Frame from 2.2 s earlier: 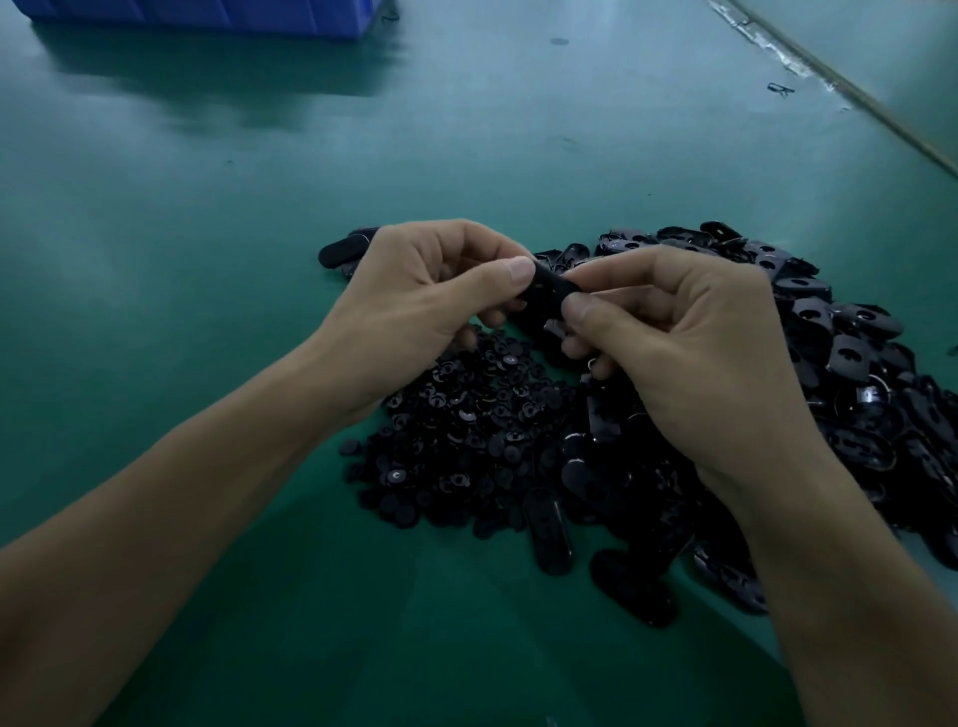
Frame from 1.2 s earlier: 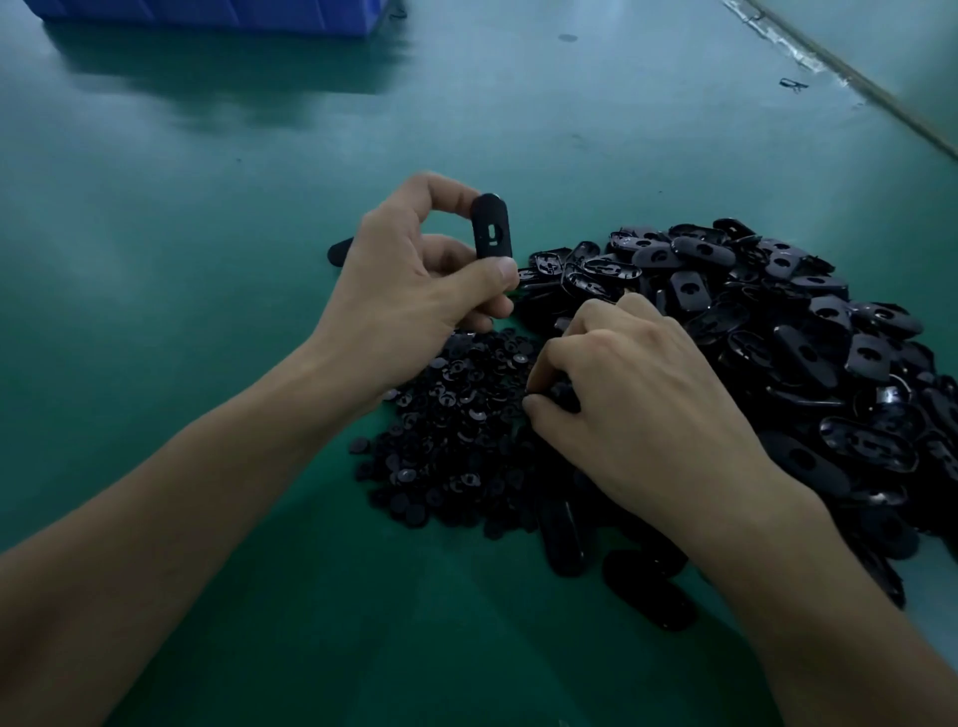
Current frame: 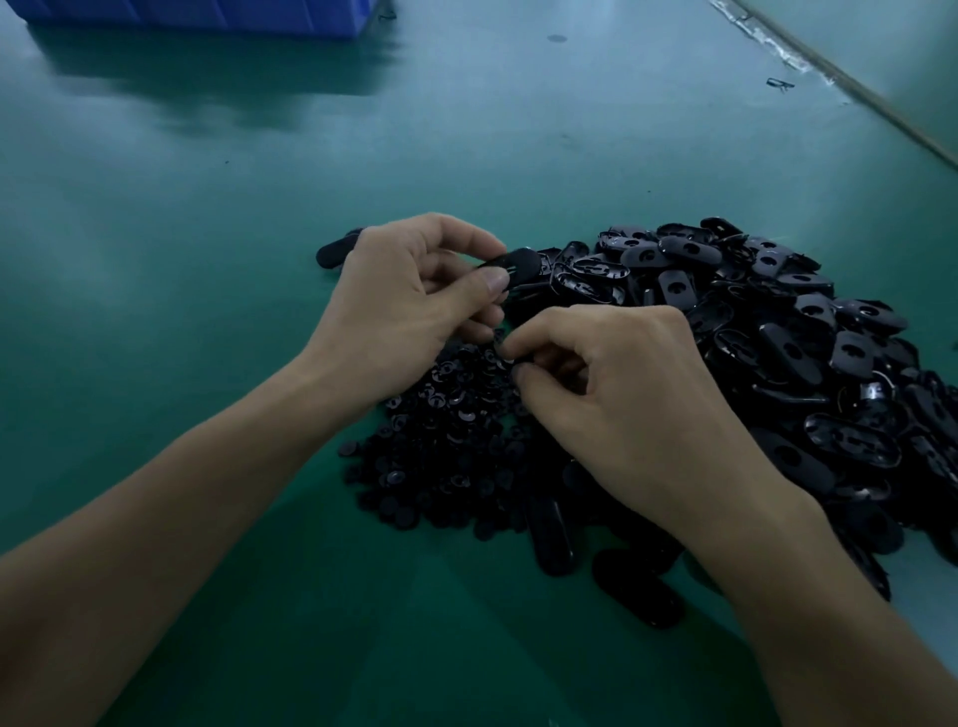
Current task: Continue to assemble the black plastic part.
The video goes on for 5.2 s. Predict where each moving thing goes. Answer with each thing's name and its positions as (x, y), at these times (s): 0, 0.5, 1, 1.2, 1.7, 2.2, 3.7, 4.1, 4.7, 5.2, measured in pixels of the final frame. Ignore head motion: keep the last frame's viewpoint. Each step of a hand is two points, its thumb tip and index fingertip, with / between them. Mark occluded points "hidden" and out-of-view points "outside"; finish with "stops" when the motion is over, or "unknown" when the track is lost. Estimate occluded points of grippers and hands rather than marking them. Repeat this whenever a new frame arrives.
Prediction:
black oval plastic plate: (510, 270) (518, 278) (532, 284) (547, 285) (549, 290) (547, 286) (543, 311) (517, 293) (408, 269) (383, 268)
left hand: (497, 278)/(502, 260) (503, 276)/(511, 262) (512, 296)/(526, 267) (527, 304)/(542, 272) (542, 311)/(561, 278) (539, 308)/(557, 284) (542, 329)/(552, 303) (507, 300)/(517, 275) (419, 264)/(411, 243) (426, 250)/(420, 248)
right hand: (523, 362)/(496, 349) (550, 316)/(538, 289) (559, 297)/(559, 287) (570, 286)/(577, 281) (568, 294)/(571, 286) (554, 297)/(555, 287) (561, 319)/(571, 321) (592, 298)/(573, 288) (559, 326)/(581, 316) (588, 290)/(592, 299)

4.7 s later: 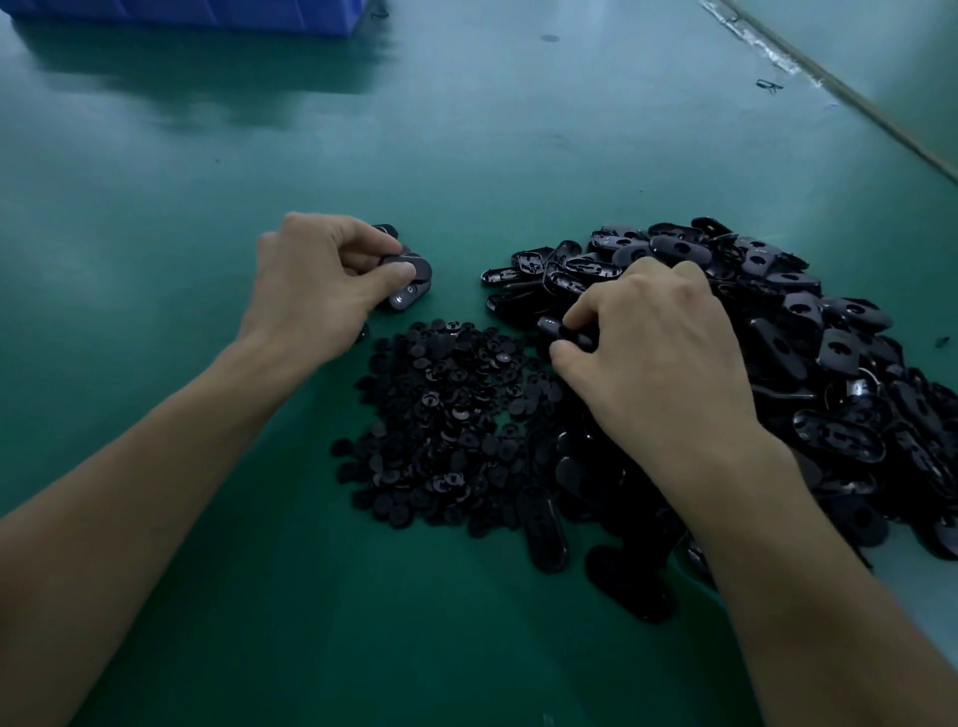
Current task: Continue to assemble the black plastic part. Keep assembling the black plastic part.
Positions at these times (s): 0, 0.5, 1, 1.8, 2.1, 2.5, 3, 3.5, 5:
black oval plastic plate: (401, 268) (376, 268) hidden hidden hidden hidden hidden hidden hidden
black oval plastic plate: hidden hidden hidden hidden hidden (522, 292) (521, 281) (491, 273) (517, 292)
left hand: (412, 263)/(403, 242) (419, 249)/(413, 247) (486, 271)/(473, 277) (500, 287)/(489, 293) (500, 287)/(490, 293) (515, 282)/(508, 268) (502, 257)/(495, 268) (477, 257)/(478, 258) (496, 299)/(497, 280)
right hand: (552, 325)/(574, 315) (579, 289)/(584, 298) (581, 307)/(579, 296) (581, 305)/(555, 274) (615, 277)/(581, 252) (538, 283)/(515, 265) (538, 289)/(537, 284) (488, 380)/(504, 365) (537, 308)/(528, 284)

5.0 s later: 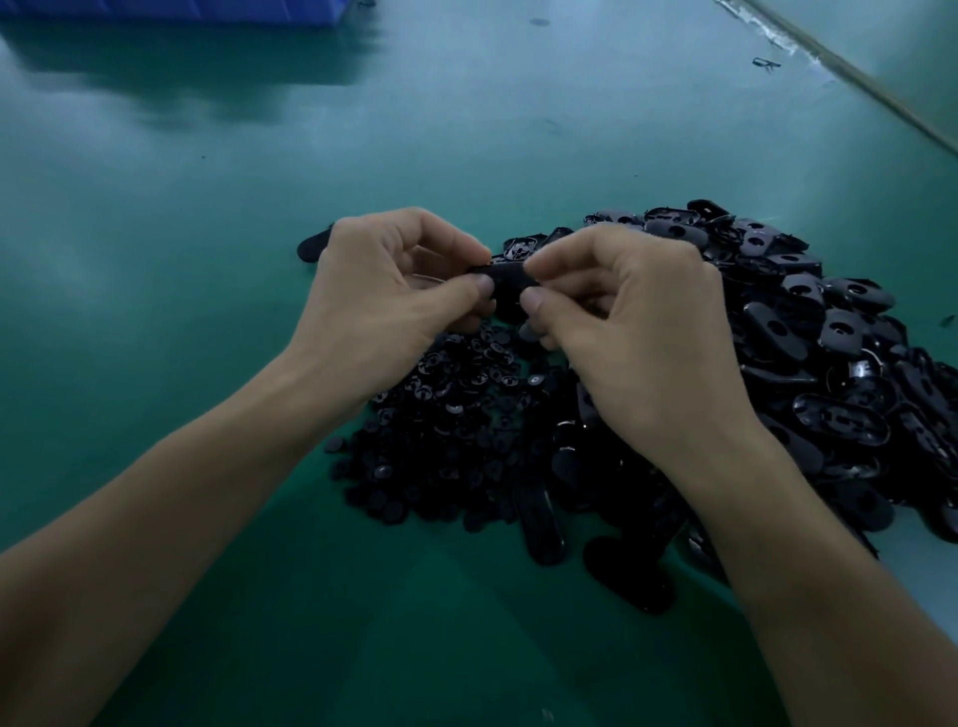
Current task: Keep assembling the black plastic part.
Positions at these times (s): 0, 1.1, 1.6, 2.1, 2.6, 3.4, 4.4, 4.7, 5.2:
black oval plastic plate: (506, 279) (510, 284) (489, 279) (507, 277) (513, 295) (454, 252) (347, 248) hidden hidden
black oval plastic plate: (531, 330) (531, 330) (531, 330) (531, 330) (531, 330) (531, 330) (542, 310) (546, 306) (567, 280)
left hand: (485, 287)/(485, 267) (518, 306)/(519, 275) (511, 293)/(502, 266) (516, 303)/(510, 254) (520, 318)/(518, 277) (452, 259)/(440, 237) (389, 229)/(365, 223) (459, 259)/(444, 255) (492, 284)/(479, 281)
right hand: (526, 294)/(516, 270) (534, 287)/(522, 276) (516, 291)/(498, 268) (524, 284)/(514, 272) (527, 306)/(526, 297) (583, 255)/(565, 224) (529, 308)/(527, 291) (547, 300)/(534, 290) (551, 287)/(546, 260)

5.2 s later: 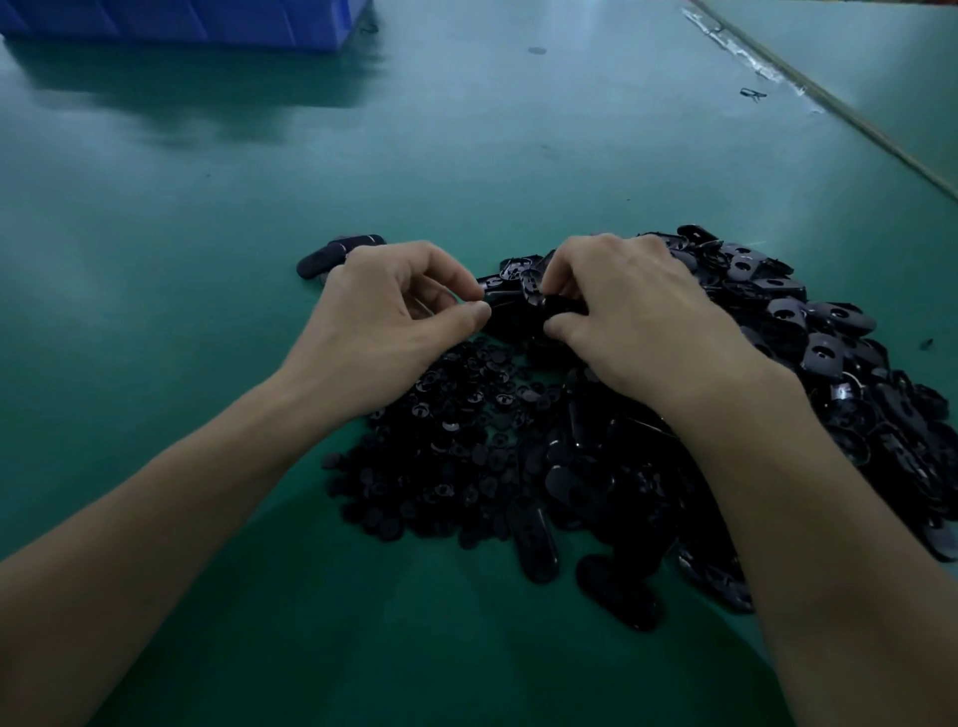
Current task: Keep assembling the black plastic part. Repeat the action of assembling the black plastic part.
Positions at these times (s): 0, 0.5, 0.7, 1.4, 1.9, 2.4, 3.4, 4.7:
black oval plastic plate: (563, 306) (516, 310) (508, 299) (475, 271) (487, 279) (478, 274) (486, 292) (507, 311)
left hand: (491, 308)/(478, 305) (506, 294)/(502, 297) (502, 301)/(499, 301) (471, 282)/(465, 267) (468, 265)/(469, 269) (461, 277)/(472, 261) (477, 299)/(487, 277) (513, 331)/(522, 300)
right hand: (548, 310)/(543, 284) (476, 333)/(492, 287) (489, 319)/(517, 278) (507, 307)/(528, 306) (502, 369)/(493, 373) (507, 343)/(494, 341) (504, 310)/(487, 300) (525, 309)/(519, 304)

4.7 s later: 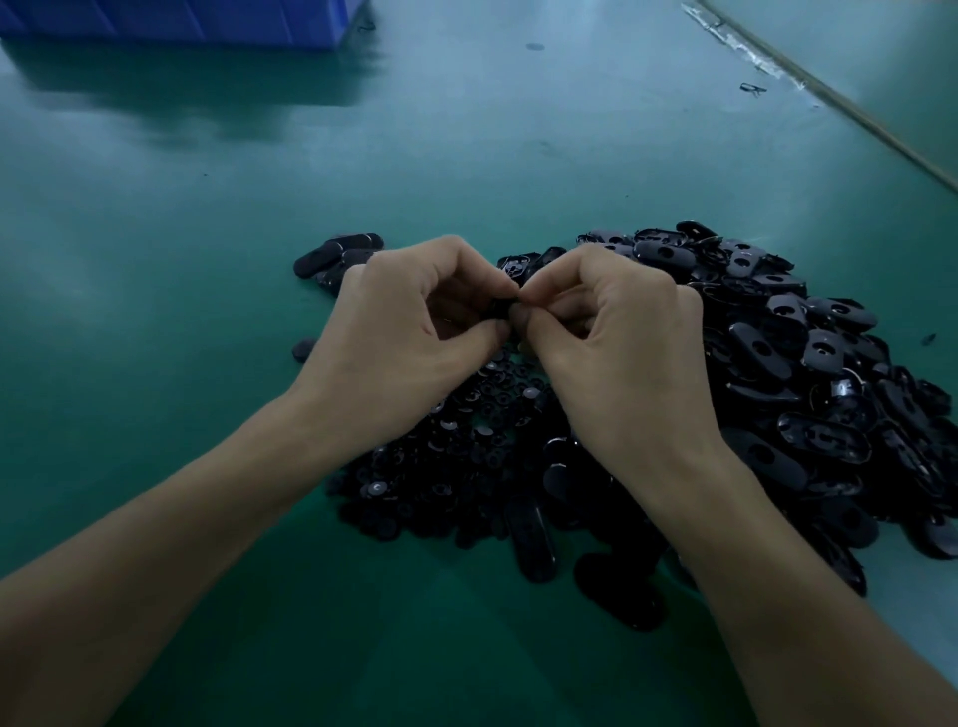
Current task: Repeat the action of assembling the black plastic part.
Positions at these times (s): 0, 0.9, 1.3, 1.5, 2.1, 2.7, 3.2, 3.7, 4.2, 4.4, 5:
black oval plastic plate: (503, 307) (500, 299) (499, 307) (498, 307) (393, 267) (361, 267) hidden hidden hidden hidden hidden
black oval plastic plate: hidden hidden hidden hidden hidden hidden (506, 285) (508, 287) (488, 290) (455, 264) (483, 275)
left hand: (510, 327)/(519, 296) (498, 321)/(505, 289) (506, 325)/(513, 299) (507, 322)/(512, 297) (399, 262)/(391, 247) (393, 263)/(378, 246) (494, 289)/(487, 279) (503, 306)/(493, 277) (495, 299)/(501, 255) (461, 266)/(474, 232) (472, 291)/(486, 262)
right hand: (522, 305)/(515, 300) (515, 316)/(503, 291) (522, 318)/(509, 303) (522, 319)/(505, 300) (527, 320)/(511, 285) (542, 313)/(540, 311) (509, 299)/(515, 267) (532, 285)/(520, 267) (503, 324)/(505, 325) (480, 374)/(497, 362) (500, 341)/(499, 353)

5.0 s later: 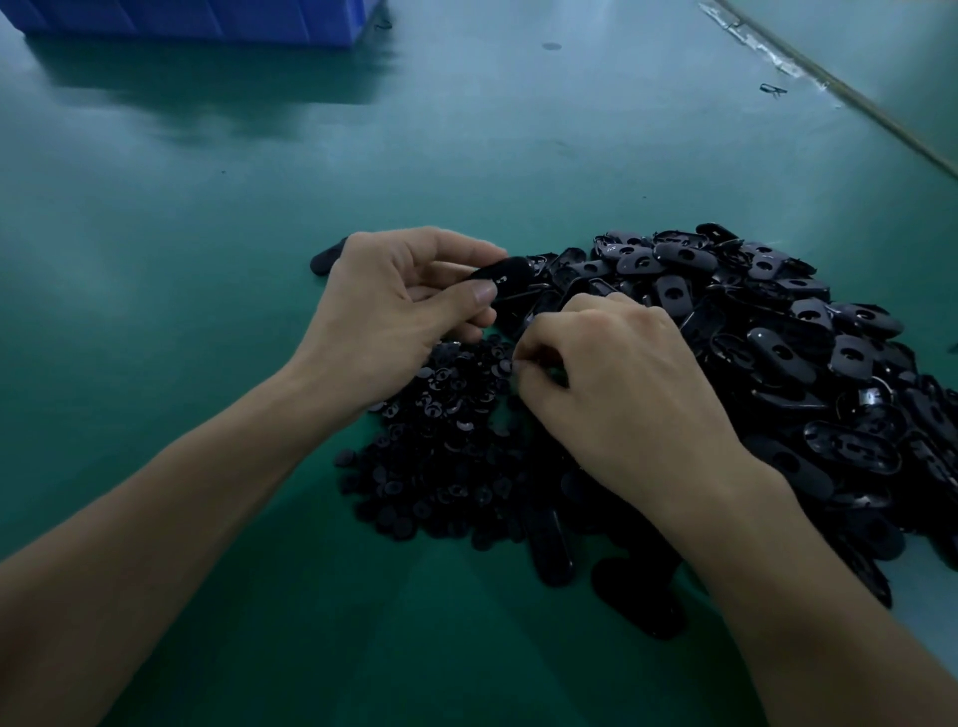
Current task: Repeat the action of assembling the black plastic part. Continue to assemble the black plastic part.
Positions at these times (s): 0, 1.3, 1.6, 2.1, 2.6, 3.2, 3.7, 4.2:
black oval plastic plate: (500, 277) (510, 306) (523, 302) (520, 302) (527, 300) (528, 291) (523, 303) (524, 289)
left hand: (489, 293)/(504, 265) (507, 319)/(511, 298) (515, 323)/(518, 298) (519, 323)/(522, 297) (529, 321)/(535, 285) (529, 302)/(546, 270) (527, 320)/(535, 278) (508, 302)/(518, 273)
right hand: (516, 343)/(515, 355) (537, 305)/(512, 281) (536, 311)/(528, 293) (533, 309)/(538, 306) (541, 299)/(578, 308) (542, 295)/(597, 303) (536, 308)/(562, 313) (552, 290)/(540, 279)

